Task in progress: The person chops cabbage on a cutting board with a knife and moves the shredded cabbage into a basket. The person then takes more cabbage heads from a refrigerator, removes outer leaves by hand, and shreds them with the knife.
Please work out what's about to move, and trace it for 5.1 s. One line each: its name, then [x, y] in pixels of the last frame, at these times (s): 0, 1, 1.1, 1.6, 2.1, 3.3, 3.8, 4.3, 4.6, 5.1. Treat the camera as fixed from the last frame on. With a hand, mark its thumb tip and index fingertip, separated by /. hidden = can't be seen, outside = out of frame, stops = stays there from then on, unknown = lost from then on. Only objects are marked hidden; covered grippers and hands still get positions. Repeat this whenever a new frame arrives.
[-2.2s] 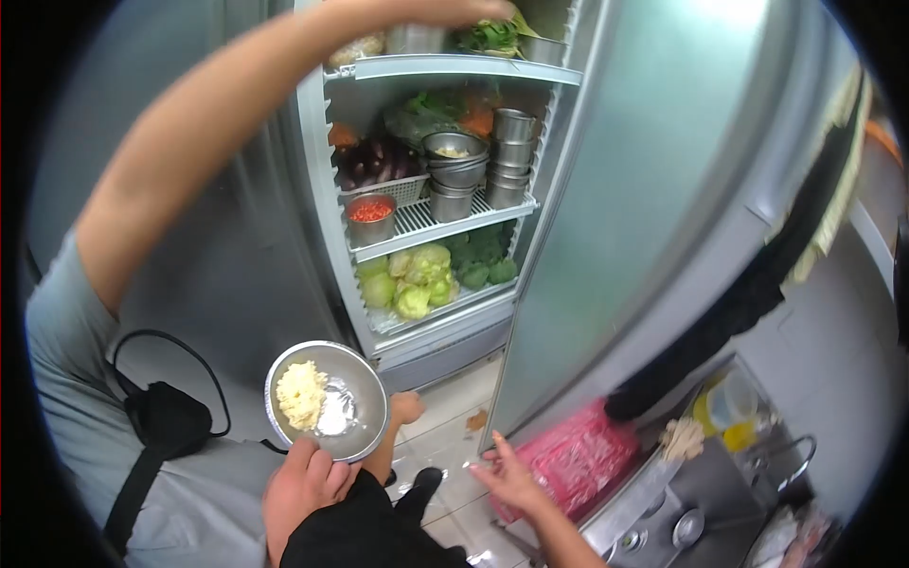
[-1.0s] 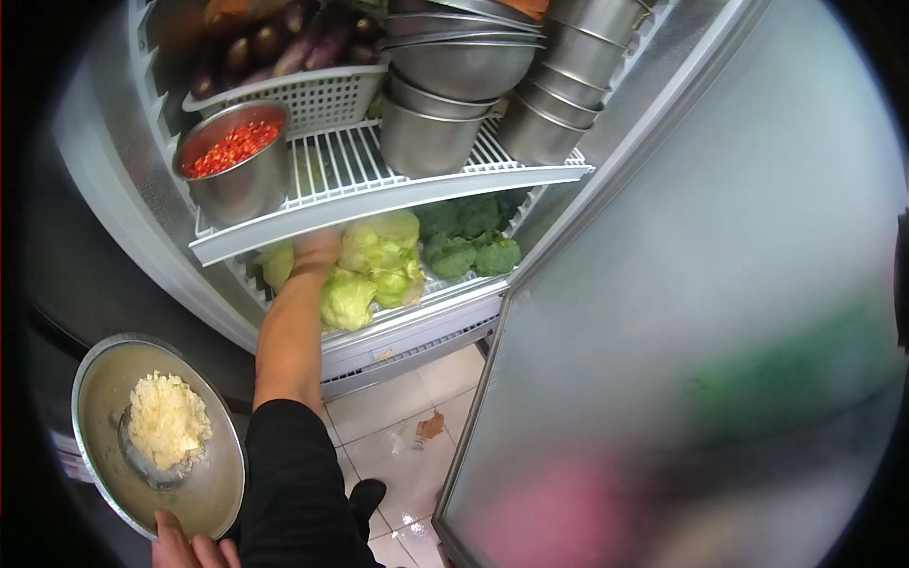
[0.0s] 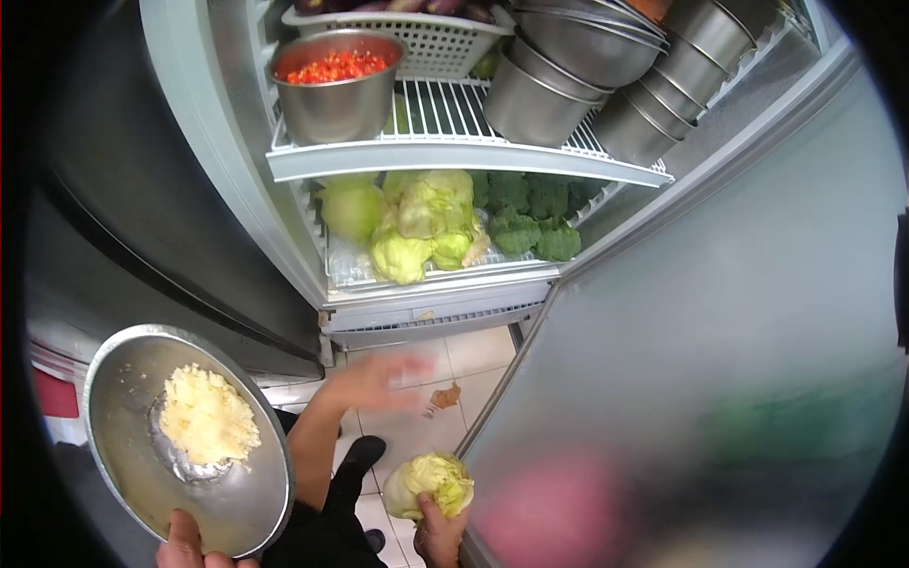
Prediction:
pale yellow cabbage head: [429, 486] [407, 495] [396, 508] outside hidden hidden hidden hidden hidden hidden
light green cabbage head: [435, 204] [359, 303] [357, 326] [393, 440] outside hidden hidden hidden hidden hidden
left hand: [414, 403]/[428, 363] [348, 300]/[358, 285] [344, 321]/[355, 309] [378, 469]/[383, 403] outside unknown
right hand: [419, 494]/[457, 473] [399, 509]/[435, 482] [388, 520]/[419, 489] outside/[404, 546] unknown

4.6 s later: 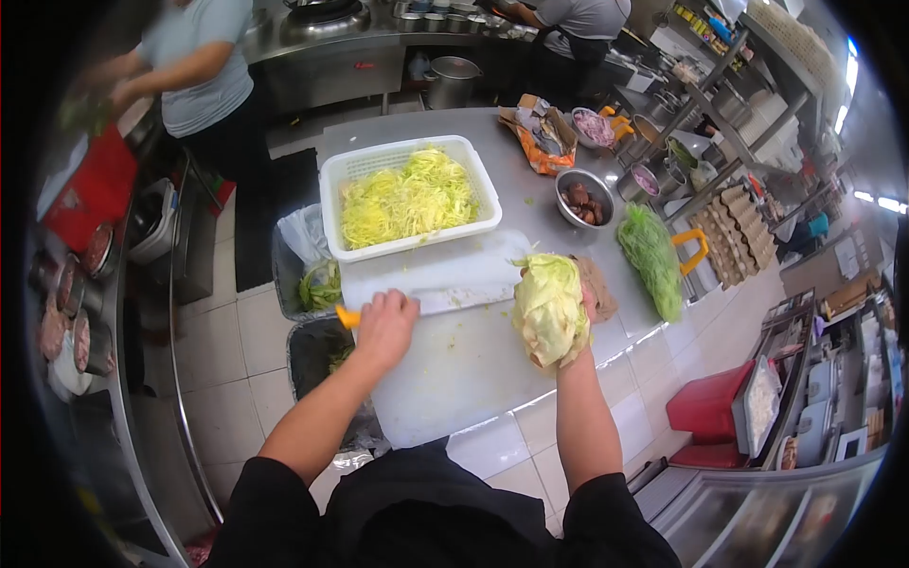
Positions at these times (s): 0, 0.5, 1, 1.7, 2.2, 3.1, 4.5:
light green cabbage head: [550, 308] [454, 345] [439, 338] [441, 333] [430, 334] [443, 347] [442, 346]
knife with orange-yellow handle: [426, 302] [429, 279] stops
pale cabbage core: hidden hidden hidden [410, 345] [333, 375] hidden hidden
left hand: [410, 320]/[418, 303] [411, 363]/[410, 338] [414, 356]/[410, 344] [412, 345]/[402, 350] [342, 390]/[318, 373] [434, 410]/[435, 387] [408, 400]/[408, 397]
right hand: [581, 282]/[542, 263] [476, 338]/[491, 316] [449, 377]/[419, 310] [430, 362]/[413, 323] [431, 351]/[423, 311] [436, 346]/[455, 304] [455, 345]/[467, 301]

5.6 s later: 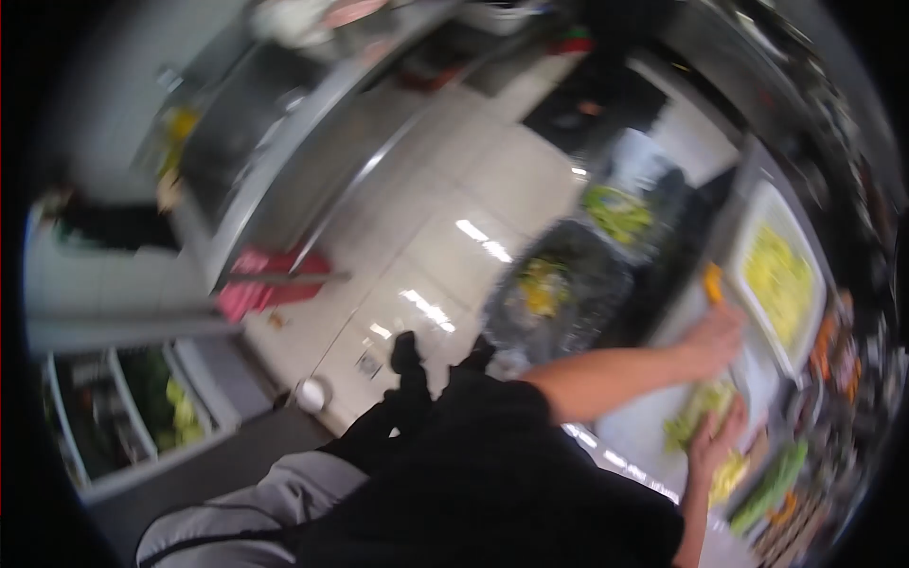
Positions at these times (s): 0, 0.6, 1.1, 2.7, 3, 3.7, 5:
steel container of white powder: [313, 393] [313, 393] [313, 393] hidden [407, 457] [810, 525] [832, 464]
left hand: [725, 356]/[733, 341] [572, 347]/[573, 325] [338, 439]/[338, 443] unknown
right hand: [711, 413]/[738, 396] [726, 399]/[747, 388] [645, 395]/[686, 373] unknown

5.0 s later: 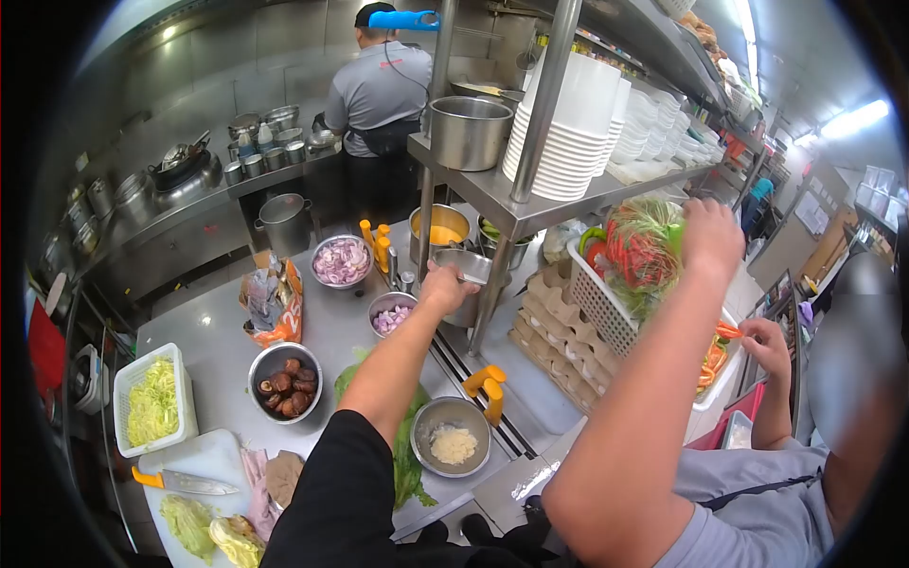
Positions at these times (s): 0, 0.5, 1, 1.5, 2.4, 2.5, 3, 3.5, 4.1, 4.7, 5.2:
knife with orange-yellow handle: [180, 483] [180, 483] [180, 483] [180, 483] [160, 487] [158, 499] [161, 514] [164, 516] [165, 513] [168, 519] [161, 522]
left hand: [475, 291]/[458, 280] [467, 290]/[456, 279] [338, 355]/[337, 334] [137, 518]/[137, 507] [145, 508]/[146, 499] [142, 519]/[143, 511] [142, 531]/[143, 525] [144, 530]/[147, 526] [146, 532]/[149, 527] [148, 535]/[151, 529] [141, 538]/[143, 532]
right hand: [691, 219]/[691, 214] [737, 423]/[741, 419] outside outside [175, 519]/[169, 508] [174, 520]/[168, 510] [176, 517]/[169, 509] [175, 516]/[169, 509] [176, 517]/[170, 516] stops

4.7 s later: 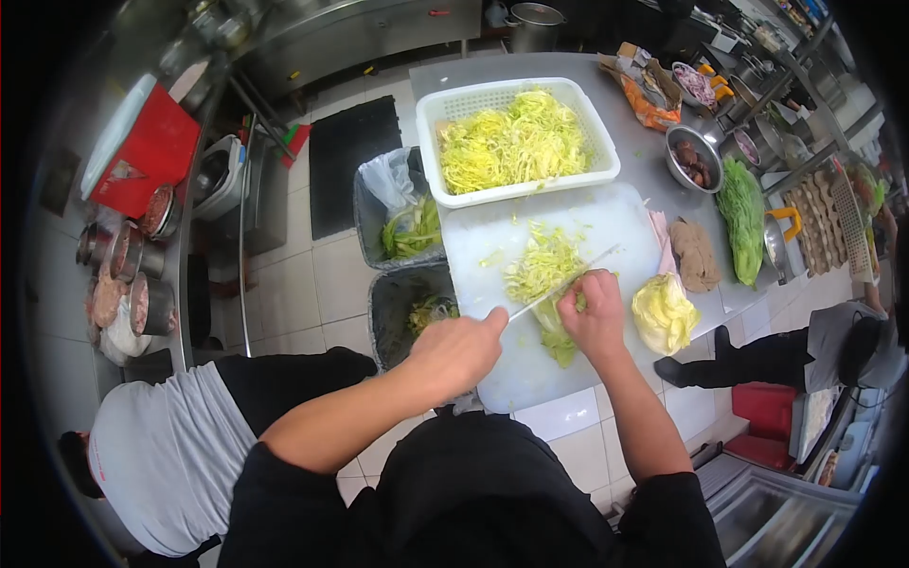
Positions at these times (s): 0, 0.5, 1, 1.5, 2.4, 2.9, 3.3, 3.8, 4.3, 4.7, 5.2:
light green cabbage head: [561, 317] [561, 322] [561, 317] [561, 319] [565, 319] [563, 326] [563, 326] [562, 325] [564, 332] stops
knife with orange-yellow handle: [537, 301] [539, 307] [539, 296] [541, 307] [542, 303] [543, 323] [542, 314] [554, 302] [542, 329] [540, 299] [553, 325]
left hand: [488, 343]/[487, 330] [481, 353]/[481, 339] [492, 337]/[496, 324] [497, 343]/[501, 330] [492, 344]/[495, 331] [488, 355]/[493, 342] [495, 349]/[498, 337] [504, 342]/[507, 330] [488, 369]/[487, 359] [501, 334]/[500, 327] [499, 358]/[501, 348]
right hand: [574, 294]/[579, 294] [578, 297]/[580, 293] [578, 299]/[582, 295] [579, 302]/[584, 297] [582, 308]/[585, 299] [584, 307]/[587, 300] [583, 308]/[587, 301] [586, 309]/[591, 303] [585, 311]/[592, 306] stops

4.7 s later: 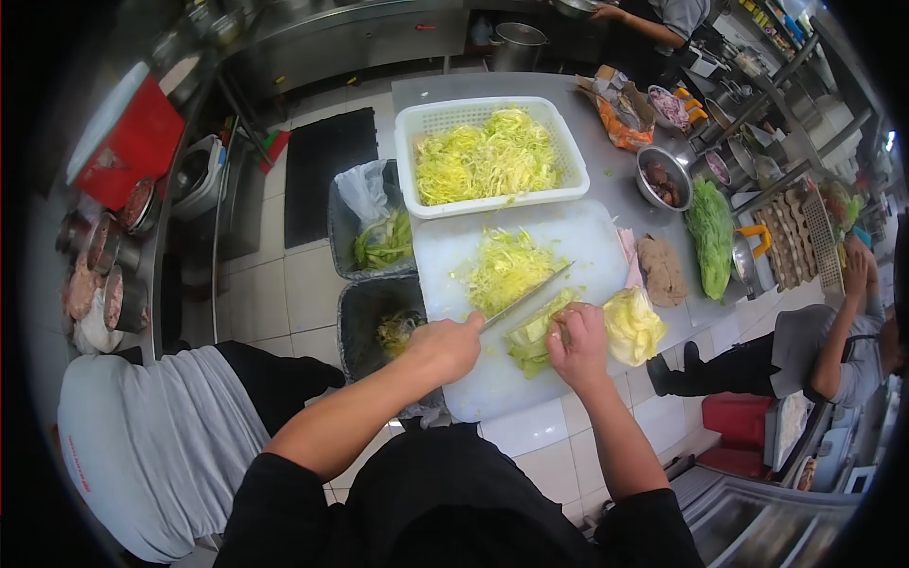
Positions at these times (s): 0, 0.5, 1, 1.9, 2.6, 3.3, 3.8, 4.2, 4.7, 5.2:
light green cabbage head: [537, 339] [534, 344] [533, 341] [534, 333] [514, 322] [514, 320] [512, 324] [514, 325] [521, 329] [527, 327]
knife with orange-yellow handle: [507, 310] [520, 333] [526, 327] [526, 318] [502, 297] [500, 306] [502, 309] [509, 314] [515, 317] [516, 322]
left hand: [468, 342]/[467, 336] [466, 364]/[469, 355] [478, 359]/[480, 351] [476, 352]/[479, 342] [459, 334]/[461, 328] [454, 347]/[456, 339] [457, 351]/[457, 342] [461, 354]/[461, 343] [469, 357]/[464, 349] [474, 365]/[468, 353]
right hand: [556, 328]/[560, 320] [555, 327]/[559, 319] [556, 331]/[561, 323] [554, 328]/[560, 317] [527, 303]/[545, 297] [535, 314]/[533, 302] [532, 313]/[537, 301] [534, 310]/[540, 304] [544, 318]/[546, 307] [547, 323]/[552, 313]

